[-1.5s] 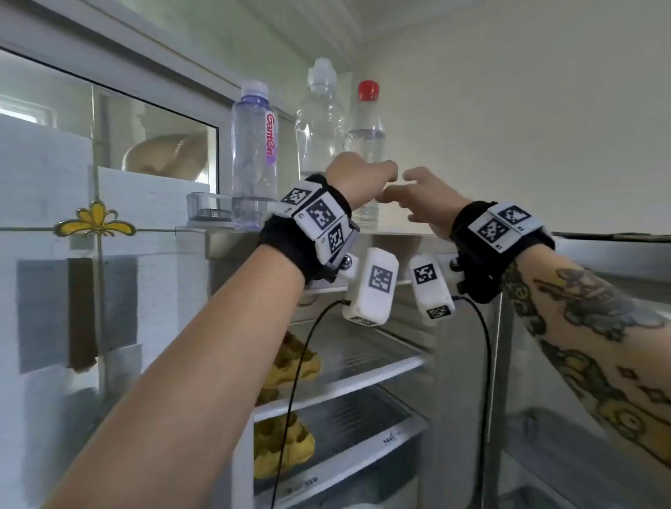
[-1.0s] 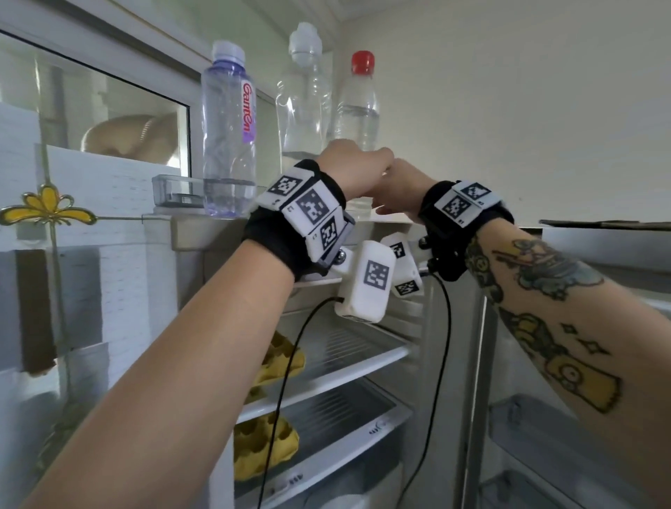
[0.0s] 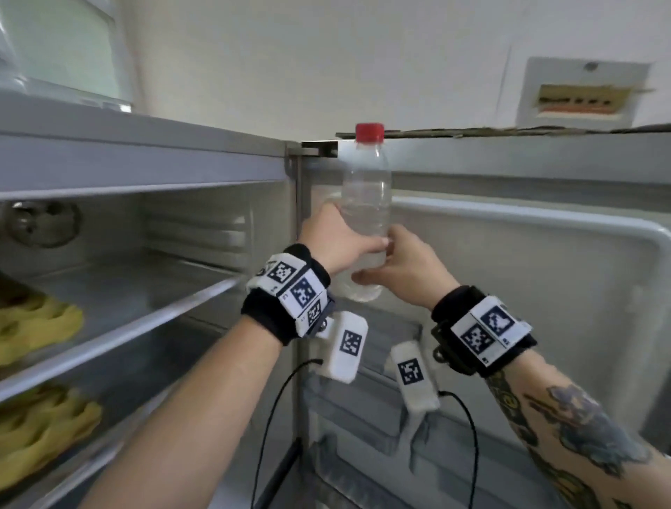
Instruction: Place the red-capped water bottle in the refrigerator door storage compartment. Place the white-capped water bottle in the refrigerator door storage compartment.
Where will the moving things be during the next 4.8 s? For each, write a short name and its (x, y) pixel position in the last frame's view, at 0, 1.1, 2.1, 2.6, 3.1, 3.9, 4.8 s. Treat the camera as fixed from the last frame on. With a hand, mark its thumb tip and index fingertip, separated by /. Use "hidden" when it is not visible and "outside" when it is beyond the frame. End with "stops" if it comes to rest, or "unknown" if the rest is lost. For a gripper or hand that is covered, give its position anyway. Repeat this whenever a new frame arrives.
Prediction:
red-capped clear water bottle: (366, 210) (406, 279) (411, 280) (413, 285) (423, 271) stops
white-capped clear water bottle: outside outside outside outside outside outside (314, 165)
left hand: (397, 242)/(362, 219) (424, 310)/(397, 282) (424, 315)/(397, 295) (424, 314)/(376, 267) (298, 183)/(251, 152) outside (339, 198)/(300, 182)
right hand: (352, 277)/(371, 246) (388, 319)/(417, 294) (400, 320)/(417, 299) (400, 322)/(432, 283) (279, 217)/(326, 166) outside (297, 234)/(313, 213)

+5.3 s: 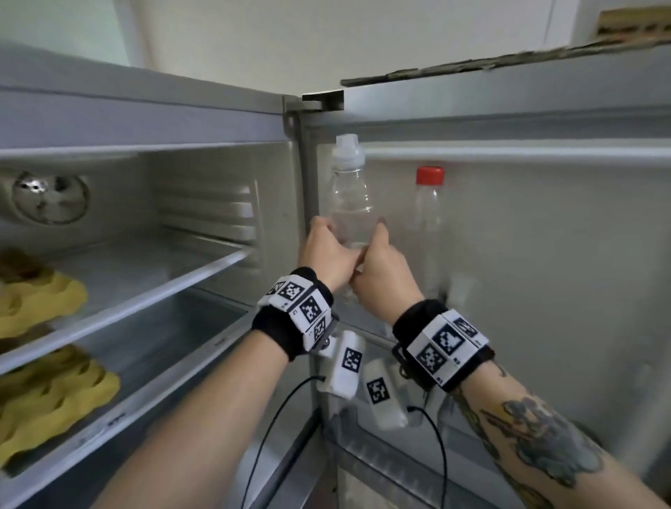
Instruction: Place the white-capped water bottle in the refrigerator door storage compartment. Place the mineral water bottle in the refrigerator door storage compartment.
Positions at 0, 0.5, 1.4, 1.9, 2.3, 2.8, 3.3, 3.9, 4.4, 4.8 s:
white-capped clear water bottle: (349, 213) (352, 229) (377, 237) (383, 235) stops
left hand: (371, 241)/(341, 226) (367, 261)/(347, 242) (390, 284)/(365, 244) (396, 286)/(369, 241) (395, 286)/(369, 244) (396, 282)/(367, 244) (398, 282)/(364, 245) (384, 275)/(337, 231) (192, 135)/(154, 92) outside
right hand: (357, 268)/(385, 217) (364, 282)/(364, 244) (404, 288)/(442, 264) (410, 282)/(443, 268) (411, 280)/(444, 265) (407, 278)/(449, 262) (405, 279)/(451, 259) (414, 273)/(458, 242) (214, 164)/(238, 129) outside

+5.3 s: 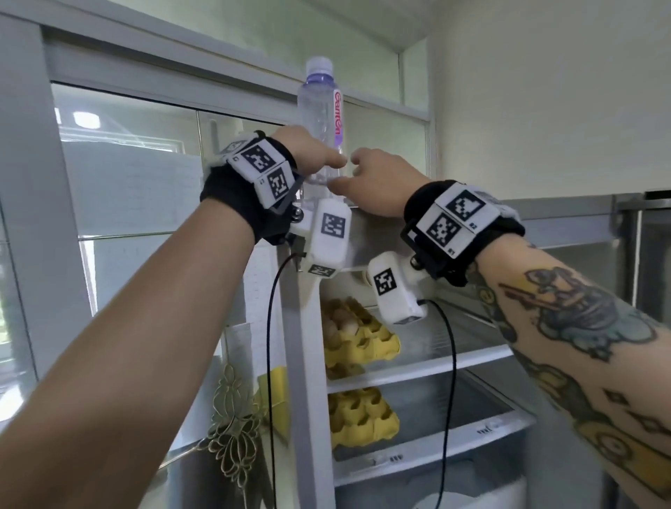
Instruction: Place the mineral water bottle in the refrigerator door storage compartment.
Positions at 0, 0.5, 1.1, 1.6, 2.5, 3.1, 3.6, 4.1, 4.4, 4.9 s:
purple-tinted Ganten mineral water bottle: (321, 124) (524, 173) outside outside outside outside outside outside outside outside
left hand: (351, 156)/(321, 157) (563, 175)/(497, 160) outside outside outside outside outside outside outside outside
right hand: (328, 174)/(347, 166) (518, 211)/(538, 189) outside outside outside outside outside outside outside outside

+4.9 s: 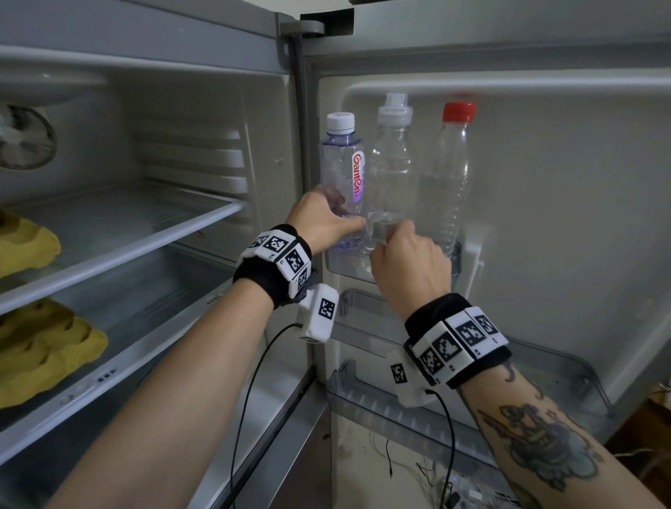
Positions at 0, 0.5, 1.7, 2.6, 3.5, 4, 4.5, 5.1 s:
purple-tinted Ganten mineral water bottle: (343, 182) (341, 184) (335, 185) (328, 180) (339, 183) (339, 184) (339, 184) (334, 184)
left hand: (366, 221)/(344, 205) (369, 226)/(345, 213) (368, 239)/(332, 204) (353, 200)/(325, 181) (360, 213)/(335, 191) (361, 215)/(336, 194) (360, 218)/(340, 199) (363, 231)/(334, 214)
right hand: (386, 246)/(393, 248) (397, 241)/(399, 239) (400, 245)/(398, 241) (407, 256)/(411, 251) (396, 246)/(384, 247) (394, 247)/(386, 247) (396, 246)/(386, 246) (395, 256)/(392, 260)

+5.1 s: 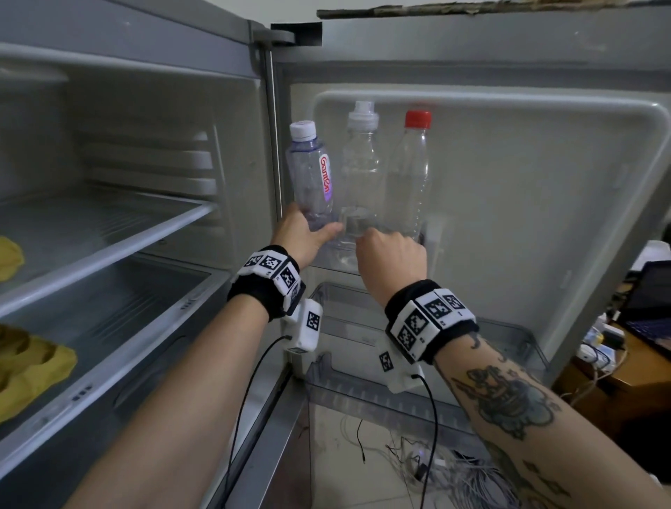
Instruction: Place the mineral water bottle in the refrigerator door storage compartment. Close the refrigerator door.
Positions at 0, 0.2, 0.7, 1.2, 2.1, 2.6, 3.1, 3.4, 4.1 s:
purple-tinted Ganten mineral water bottle: (311, 183) (312, 181) (288, 184) (288, 184) (288, 184) (288, 184) hidden hidden hidden
grey refrigerator door: (456, 236) (456, 236) (456, 236) (456, 236) (445, 258) (455, 312) (292, 353) (239, 296) (223, 275)
left hand: (343, 224)/(312, 211) (339, 226)/(301, 205) (361, 252)/(335, 242) (633, 284)/(643, 240) (630, 324)/(636, 262) outside outside outside outside
right hand: (373, 245)/(369, 249) (367, 246)/(369, 251) (467, 264)/(475, 245) (619, 278)/(645, 276) (669, 314)/(608, 317) outside/(621, 465) outside outside outside

